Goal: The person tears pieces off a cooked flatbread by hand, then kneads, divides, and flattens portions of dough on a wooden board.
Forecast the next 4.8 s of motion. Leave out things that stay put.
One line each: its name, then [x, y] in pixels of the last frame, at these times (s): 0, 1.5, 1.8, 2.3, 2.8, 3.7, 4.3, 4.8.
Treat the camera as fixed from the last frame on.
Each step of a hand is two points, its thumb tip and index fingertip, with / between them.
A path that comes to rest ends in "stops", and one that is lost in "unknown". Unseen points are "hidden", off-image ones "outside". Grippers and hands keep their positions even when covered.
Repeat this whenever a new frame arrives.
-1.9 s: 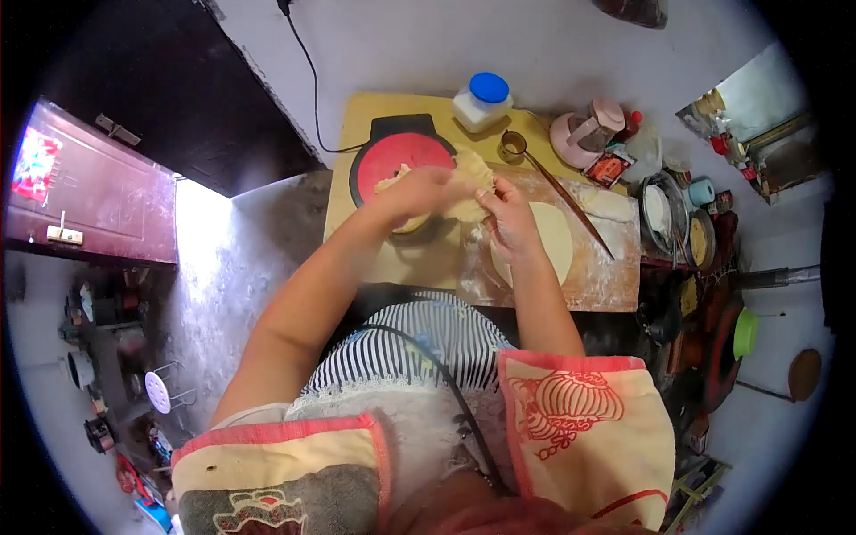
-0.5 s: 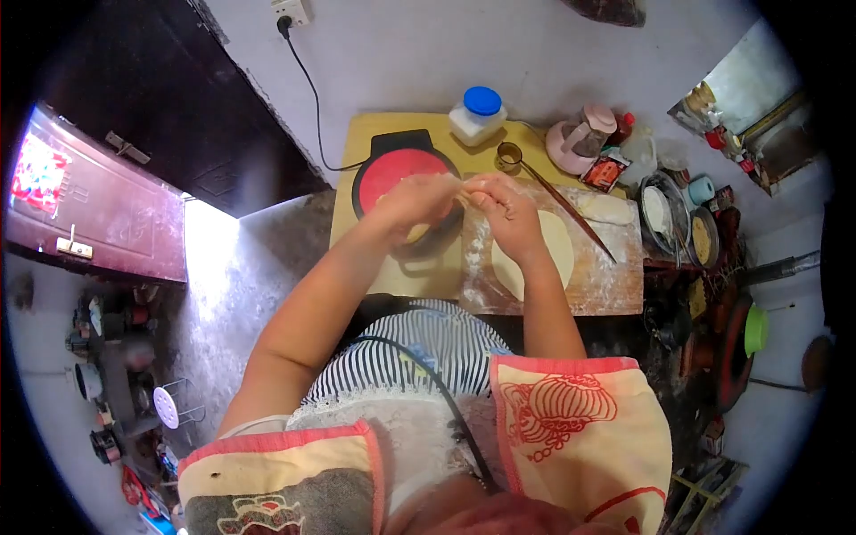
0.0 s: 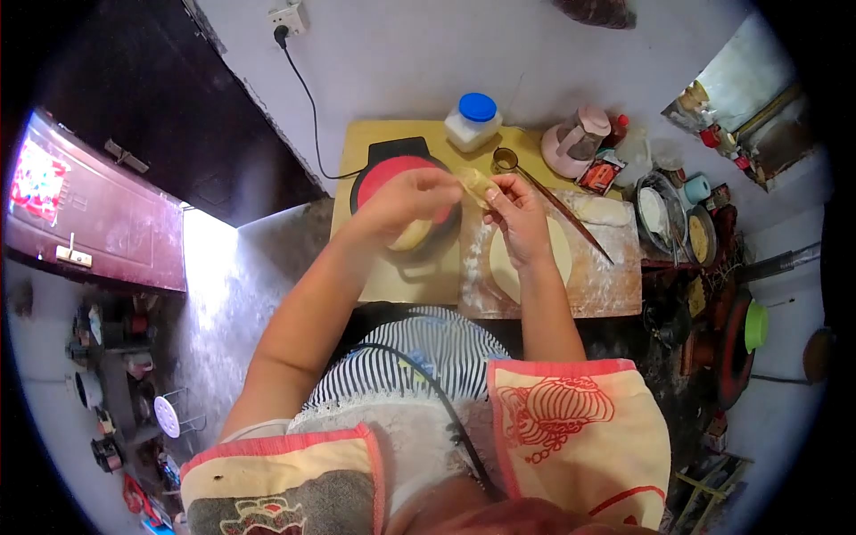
small folded flatbread piece: [477, 187] [462, 168] [459, 165] [463, 175] [469, 179] [489, 185] stops
left hand: [455, 190]/[460, 197] [447, 163]/[462, 170] [445, 157]/[466, 159] [450, 166]/[469, 169] [478, 177]/[476, 185] [480, 188]/[480, 193] [481, 196]/[483, 195] [477, 188]/[479, 194]

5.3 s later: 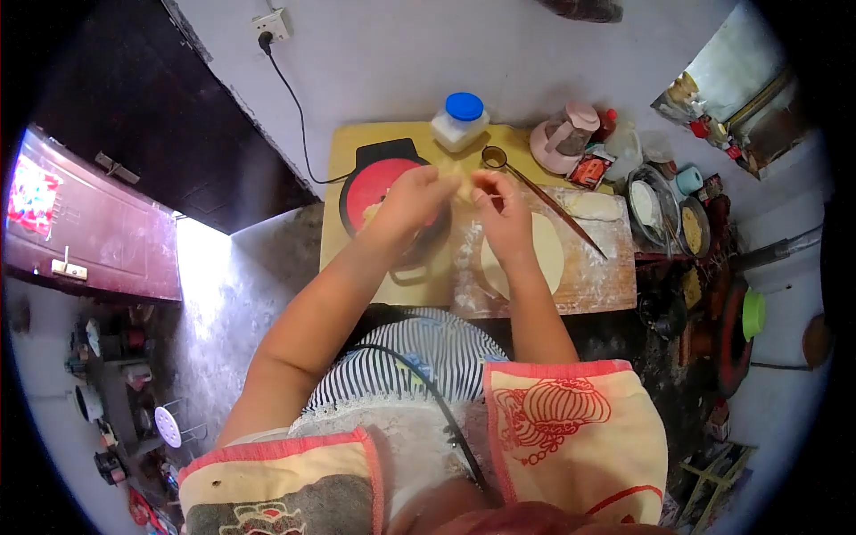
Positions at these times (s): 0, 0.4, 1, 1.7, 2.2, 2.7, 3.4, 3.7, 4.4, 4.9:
small folded flatbread piece: [459, 183] [460, 191] [465, 192] [491, 183] hidden hidden hidden hidden hidden hidden
large cooked flatbread: [374, 215] [374, 215] [374, 215] [374, 215] [374, 215] [393, 221] [398, 214] [430, 210] [451, 224] [584, 284]
left hand: [456, 180]/[451, 192] [452, 185]/[451, 194] [461, 207]/[453, 186] [434, 156]/[446, 166] [448, 173]/[454, 180] [366, 214]/[357, 218] [393, 225]/[374, 220] [427, 228]/[428, 219] [452, 240]/[461, 226] [549, 258]/[555, 229]
right hand: [475, 194]/[476, 177] [482, 206]/[472, 195] [469, 208]/[473, 187] [490, 193]/[496, 179] [669, 437]/[644, 436] [490, 197]/[487, 193] [461, 231]/[457, 231] [464, 215]/[450, 211] [495, 250]/[502, 231] [588, 281]/[597, 249]

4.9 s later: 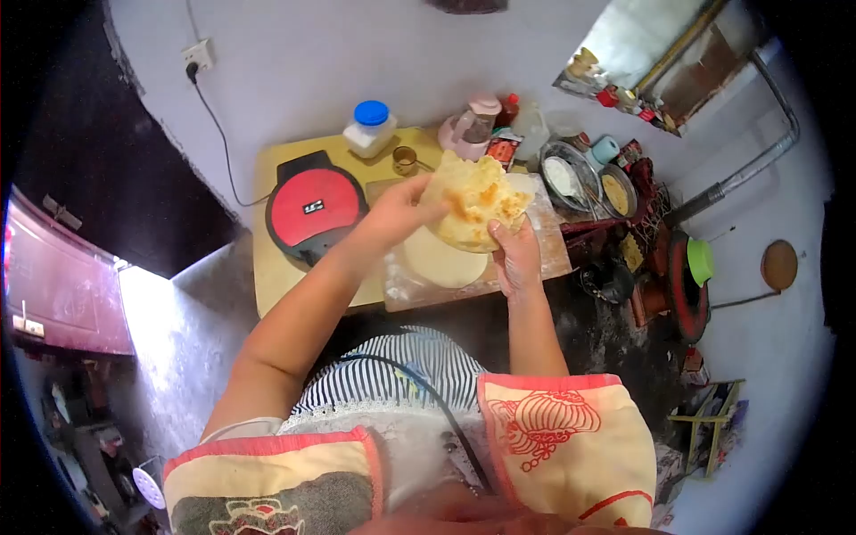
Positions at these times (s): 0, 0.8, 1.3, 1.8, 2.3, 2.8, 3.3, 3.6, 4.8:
large cooked flatbread: [473, 202] [545, 243] [563, 261] [627, 307] [644, 296] [662, 249] [656, 207] [663, 202] [672, 175]
left hand: [450, 208]/[454, 186] [531, 257]/[523, 257] [524, 264]/[521, 259] [609, 292]/[609, 292] [644, 269]/[643, 270] [672, 231]/[667, 235] [665, 198]/[656, 200] [668, 190]/[663, 196] [676, 180]/[667, 174]
right hand: [494, 222]/[499, 197] [550, 267]/[551, 256] [568, 281]/[572, 270] [633, 320]/[637, 313] [652, 303]/[654, 299] [669, 259]/[667, 251] [661, 215]/[657, 206] [669, 205]/[662, 196] [680, 182]/[678, 175]

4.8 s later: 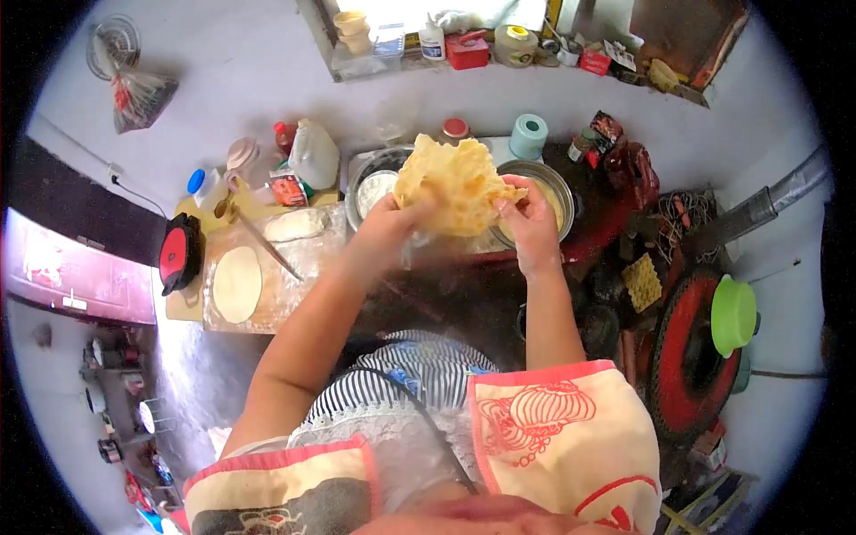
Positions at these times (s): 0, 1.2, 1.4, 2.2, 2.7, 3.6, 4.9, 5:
large cooked flatbread: [453, 186] [389, 226] [387, 228] [357, 188] [352, 182] [350, 188] [354, 155] [368, 157]
left hand: [434, 202]/[439, 188] [337, 240]/[351, 221] [331, 240]/[349, 219] [290, 196]/[319, 186] [284, 193]/[313, 183] [280, 199]/[313, 183] [303, 159]/[329, 146] [308, 159]/[336, 148]
right hand: [496, 200]/[498, 179] [379, 228]/[381, 213] [369, 227]/[370, 220] [346, 241]/[353, 197] [336, 237]/[335, 227] [338, 205]/[344, 190] [420, 178]/[422, 171] [412, 179]/[413, 171]

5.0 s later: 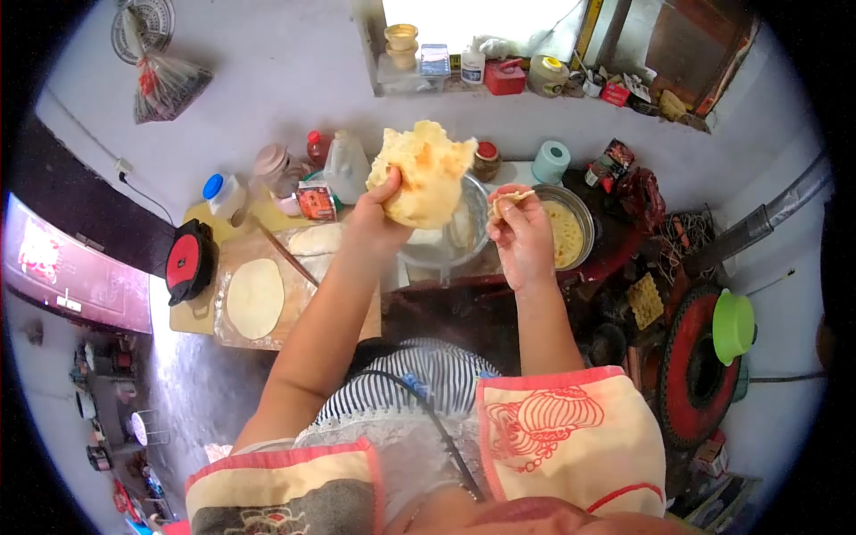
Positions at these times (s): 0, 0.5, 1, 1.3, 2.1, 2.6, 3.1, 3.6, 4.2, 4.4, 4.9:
large cooked flatbread: [424, 174] [453, 189] [470, 195] [475, 174] [509, 232] [549, 230] stops
ragged browned flatbread piece: [510, 199] [519, 208] [522, 212] [552, 221] [621, 278] [601, 287] [504, 251] [348, 295] [237, 376] [215, 379] [190, 354]
left hand: [391, 167]/[413, 160] [449, 189]/[452, 181] [470, 177]/[477, 174] [475, 172]/[478, 173] [521, 217]/[521, 222] [542, 226]/[541, 244] [492, 240]/[506, 248] [338, 298]/[351, 304] [223, 379]/[238, 368] [210, 387]/[223, 376] [176, 356]/[185, 345]
right hand: [504, 198]/[504, 191] [496, 205]/[497, 194] [517, 218]/[519, 211] [555, 216]/[557, 217] [634, 278]/[633, 277] [613, 287]/[611, 286] [503, 261]/[505, 247] [373, 285]/[365, 281] [212, 369]/[209, 339] [218, 386]/[218, 375] [197, 357]/[199, 351]

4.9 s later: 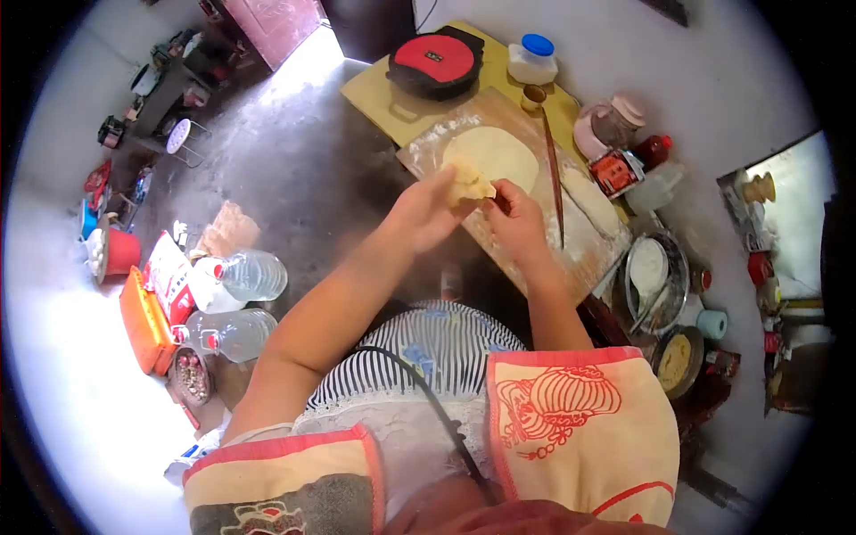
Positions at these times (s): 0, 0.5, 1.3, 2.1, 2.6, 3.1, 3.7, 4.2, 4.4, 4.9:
ragged browned flatbread piece: [468, 183] [445, 103] [401, 62] [433, 72] [454, 77] [464, 66] [466, 62] [461, 67] [448, 56] [408, 56]
left hand: [449, 165]/[469, 166] [436, 99]/[447, 101] [399, 59]/[410, 70] [435, 63]/[436, 68] [454, 71]/[454, 79] [454, 64]/[458, 67] [454, 59]/[457, 64] [455, 64]/[458, 71] [440, 58]/[443, 66] [397, 63]/[399, 69]
right hand: [481, 199]/[482, 192] [483, 104]/[483, 100] [399, 64]/[404, 60] [441, 76]/[445, 76] [461, 81]/[467, 78] [461, 74]/[469, 69] [470, 66]/[475, 65] [464, 68]/[467, 69] [443, 61]/[450, 61] [404, 63]/[407, 67]

